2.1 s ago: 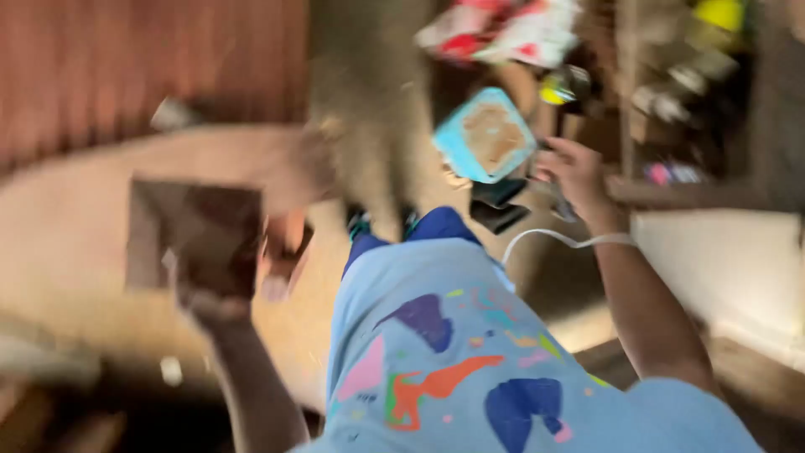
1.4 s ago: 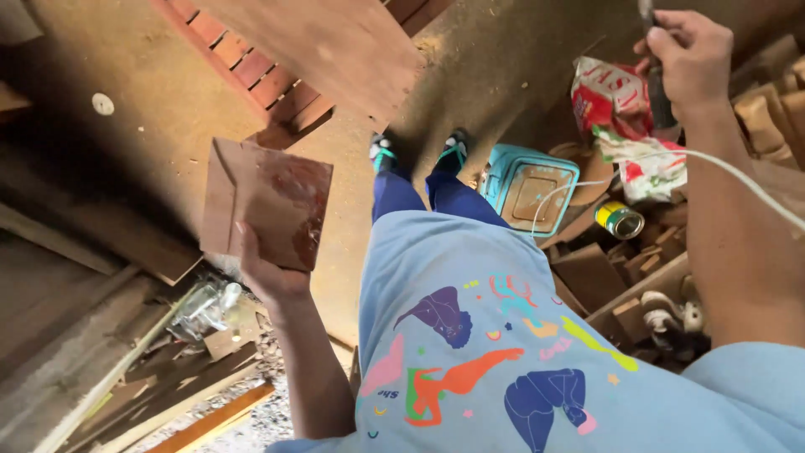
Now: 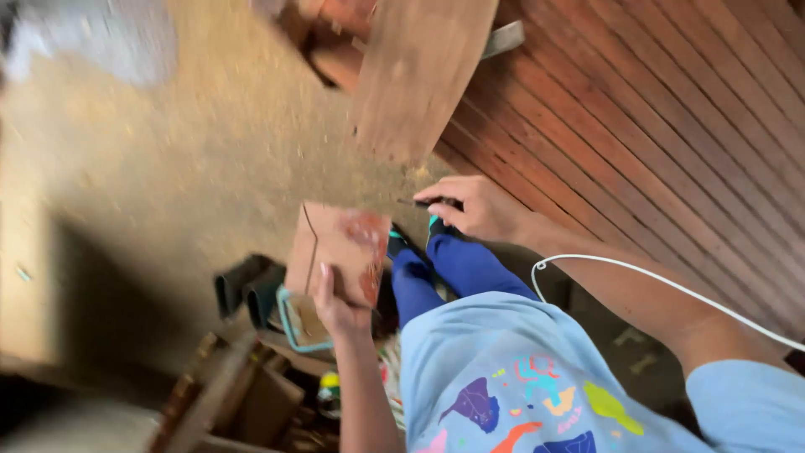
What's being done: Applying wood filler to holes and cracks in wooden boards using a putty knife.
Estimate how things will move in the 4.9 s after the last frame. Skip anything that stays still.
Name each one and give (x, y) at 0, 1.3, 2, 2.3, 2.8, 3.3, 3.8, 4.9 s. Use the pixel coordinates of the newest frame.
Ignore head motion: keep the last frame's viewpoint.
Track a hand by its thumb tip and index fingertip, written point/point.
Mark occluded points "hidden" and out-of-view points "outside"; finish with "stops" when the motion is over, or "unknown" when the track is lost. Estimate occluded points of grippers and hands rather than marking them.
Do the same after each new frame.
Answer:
square plywood palette with red filler: (338, 253) (357, 225) (374, 227) (364, 227) (365, 224) (375, 234) stops
dark-handled putty knife: (440, 203) (413, 231) (421, 229) (423, 222) (421, 223) (420, 159) (424, 151) (417, 138)
left hand: (319, 262)/(327, 256) (359, 240)/(348, 243) (367, 240)/(368, 238) (357, 240)/(357, 240) (363, 235)/(359, 237) (372, 247)/(366, 249) stops
right hand: (429, 204)/(417, 198) (410, 234)/(403, 233) (415, 232)/(413, 234) (418, 223)/(411, 224) (416, 223)/(409, 227) (425, 153)/(410, 164) (420, 153)/(411, 162) (413, 149)/(409, 160)

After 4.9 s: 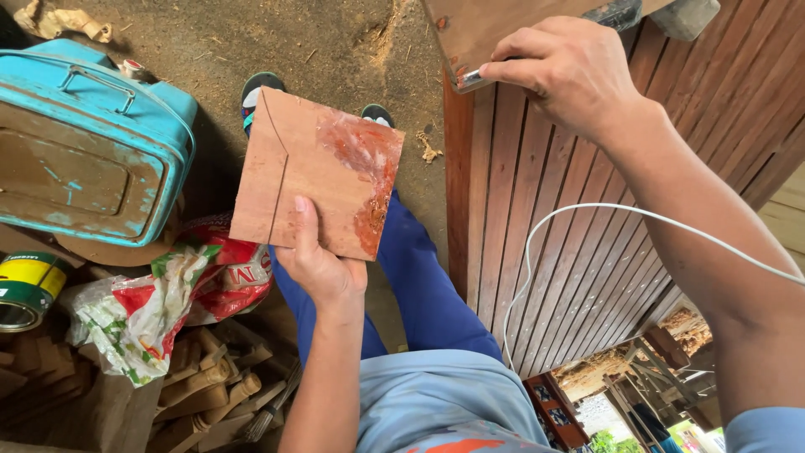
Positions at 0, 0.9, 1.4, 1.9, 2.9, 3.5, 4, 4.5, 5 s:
square plywood palette with red filler: (318, 174) (319, 171) (319, 173) (336, 177) (295, 97) (287, 94) (291, 86) (309, 80) (325, 88)
dark-handled putty knife: (543, 48) (543, 80) (509, 113) (551, 141) (448, 139) (442, 126) (439, 113) (421, 168) (402, 202)
left hand: (301, 201)/(271, 180) (301, 196)/(272, 174) (304, 196)/(270, 177) (310, 188)/(294, 173) (270, 91)/(267, 85) (261, 89)/(262, 85) (264, 81)/(264, 75) (276, 76)/(277, 72) (302, 78)/(290, 76)
right hand: (511, 58)/(487, 74) (533, 73)/(518, 71) (500, 106)/(496, 99) (543, 120)/(556, 98) (454, 121)/(481, 109) (449, 114)/(471, 109) (444, 101)/(462, 105) (405, 163)/(420, 141) (391, 187)/(387, 169)

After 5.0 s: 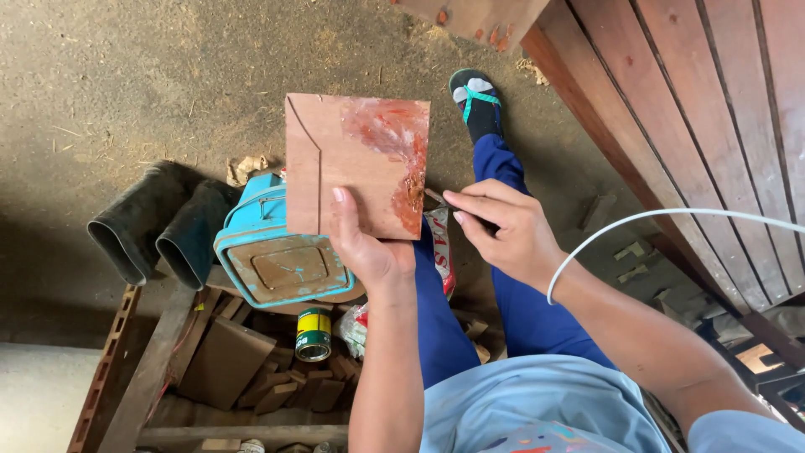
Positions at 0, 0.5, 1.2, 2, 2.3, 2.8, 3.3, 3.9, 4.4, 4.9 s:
square plywood palette with red filler: (357, 165) (373, 163) (369, 151) (363, 164) (360, 167) (358, 168) (356, 171) (353, 170) (352, 170) (340, 180)
dark-handled putty knife: (475, 216) (483, 226) (492, 218) (543, 96) (538, 97) (543, 98) (502, 132) (489, 110) (485, 87) (471, 99)
left hand: (332, 179)/(332, 171) (354, 171)/(356, 164) (348, 161)/(331, 155) (341, 171)/(331, 169) (337, 171)/(328, 174) (342, 191)/(324, 174) (332, 170)/(324, 169) (335, 174)/(331, 169) (330, 172)/(328, 171) (325, 198)/(322, 182)
right hand: (459, 208)/(445, 196) (459, 215)/(449, 207) (475, 203)/(461, 203) (529, 81)/(524, 64) (525, 80)/(518, 67) (539, 96)/(530, 75) (497, 105)/(512, 74) (482, 101)/(504, 83) (476, 74)/(497, 73) (467, 76)/(486, 71)

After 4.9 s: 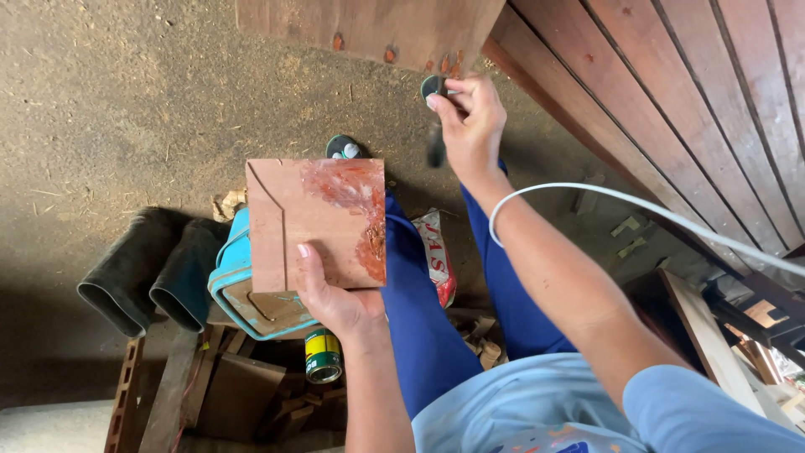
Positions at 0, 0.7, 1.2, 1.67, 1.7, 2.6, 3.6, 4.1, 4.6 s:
square plywood palette with red filler: (317, 224) (187, 309) (58, 158) (23, 179) (27, 182) (3, 216) (67, 220) (81, 225) (89, 231)
dark-handled putty knife: (438, 120) outside (324, 142) (291, 185) (296, 191) (257, 193) outside outside (355, 41)
left hand: (302, 247)/(300, 226) (154, 370)/(156, 307) (52, 263)/(49, 236) (42, 272)/(43, 245) (43, 273)/(49, 246) (10, 289)/(38, 267) (60, 302)/(92, 264) (71, 306)/(100, 268) (81, 312)/(106, 273)
right hand: (430, 98)/(448, 91) outside (310, 179)/(246, 148) (289, 196)/(245, 196) (293, 198)/(255, 198) (224, 197)/(203, 204) outside outside (295, 23)/outside

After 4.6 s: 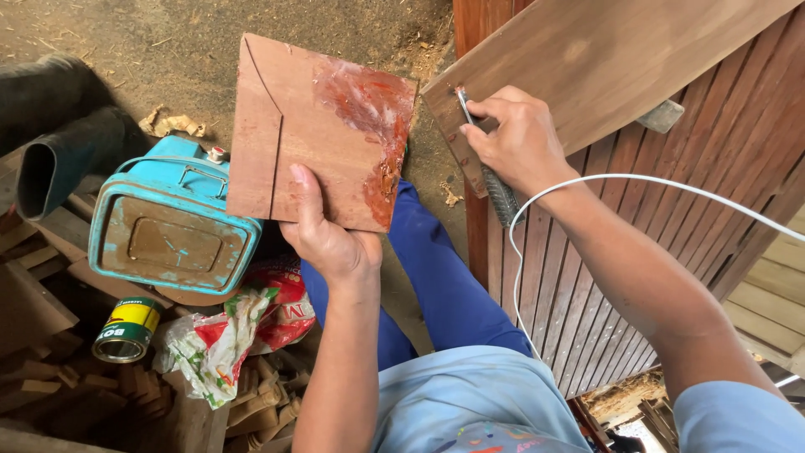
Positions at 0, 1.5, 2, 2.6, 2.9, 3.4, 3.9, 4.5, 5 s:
square plywood palette with red filler: (321, 132) (365, 120) (348, 127) (348, 124) (346, 127) (341, 133) (337, 132) (327, 308) outside
dark-handled putty knife: (484, 156) (490, 198) (528, 73) (532, 56) (548, 85) (476, 154) (465, 165) (749, 305) outside
left hand: (298, 172)/(269, 150) (337, 145)/(327, 140) (332, 161)/(306, 146) (330, 160)/(302, 143) (328, 163)/(300, 143) (313, 157)/(305, 147) (306, 156)/(298, 146) (288, 332)/(288, 281) outside
right hand: (466, 127)/(471, 106) (477, 189)/(458, 190) (515, 75)/(482, 79) (508, 67)/(486, 84) (520, 79)/(497, 77) (465, 129)/(475, 102) (456, 136)/(463, 112) (782, 289)/(780, 286) outside

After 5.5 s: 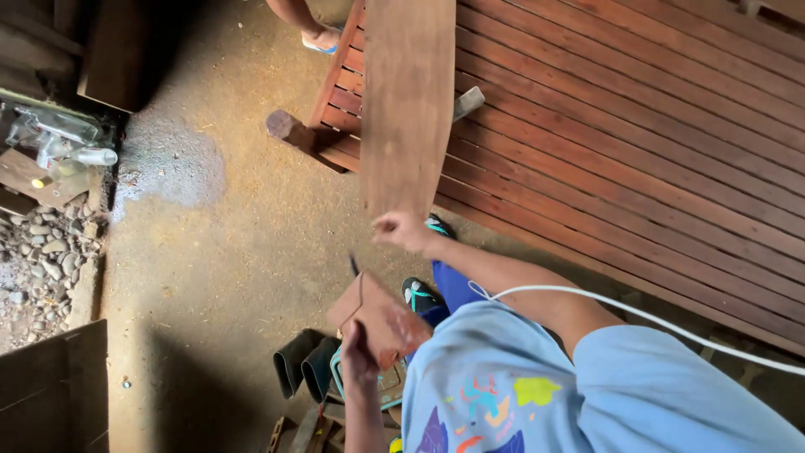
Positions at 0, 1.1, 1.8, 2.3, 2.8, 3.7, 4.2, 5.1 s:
square plywood palette with red filler: (377, 320) (339, 311) (340, 290) (324, 288) (268, 322) (253, 329) (244, 346) (226, 383)
dark-handled putty knife: (355, 268) (310, 265) (309, 242) (297, 239) (245, 276) (233, 284) (217, 302) (197, 345)
long wooden board with curved edge: (407, 94) (439, 65) (532, 44) (512, 68) (465, 90) (441, 124) (366, 108) (315, 104)
left hand: (355, 324)/(362, 309) (317, 314)/(328, 304) (320, 296)/(329, 283) (303, 292)/(313, 277) (246, 328)/(261, 312) (231, 336)/(248, 319) (221, 356)/(239, 336) (205, 396)/(228, 374)
right hand: (373, 242)/(371, 226) (477, 83)/(487, 94) (571, 47)/(603, 63) (536, 68)/(565, 82) (460, 112)/(477, 130) (424, 130)/(439, 140) (336, 108)/(341, 122) (256, 126)/(263, 138)

